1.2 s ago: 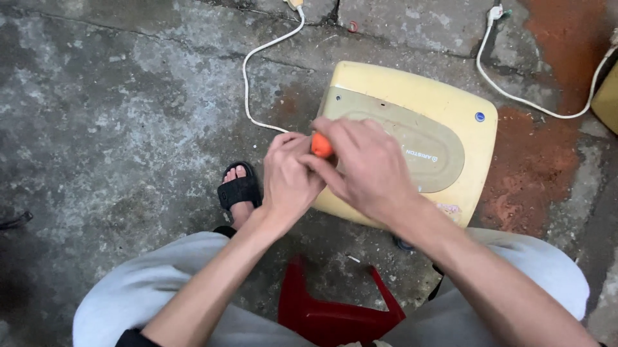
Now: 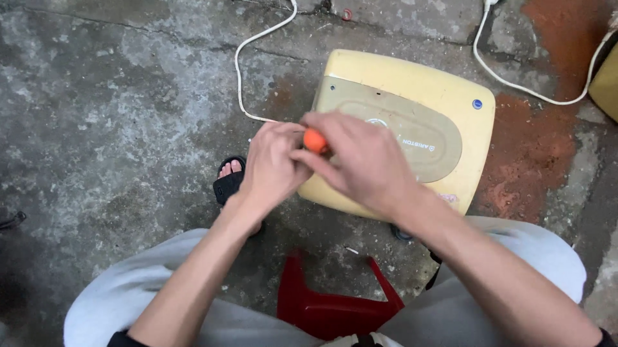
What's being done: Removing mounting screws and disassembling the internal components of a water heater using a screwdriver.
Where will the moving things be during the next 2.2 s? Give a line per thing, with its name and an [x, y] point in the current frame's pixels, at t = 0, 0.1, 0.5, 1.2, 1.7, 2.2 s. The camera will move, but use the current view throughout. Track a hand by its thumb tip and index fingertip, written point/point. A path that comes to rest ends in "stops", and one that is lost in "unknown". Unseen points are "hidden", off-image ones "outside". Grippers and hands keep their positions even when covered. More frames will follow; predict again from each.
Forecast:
orange-handled screwdriver: [315, 141] [317, 141] [332, 112] [323, 147] [321, 149] [323, 154]
left hand: [314, 155]/[312, 151] [315, 160]/[304, 150] [324, 149]/[318, 135] [311, 168]/[311, 154] [310, 161]/[322, 144] [313, 167]/[321, 154]
right hand: [300, 158]/[305, 121] [307, 164]/[298, 122] [306, 126]/[341, 105] [306, 157]/[326, 132] [315, 154]/[303, 134] [307, 156]/[313, 135]

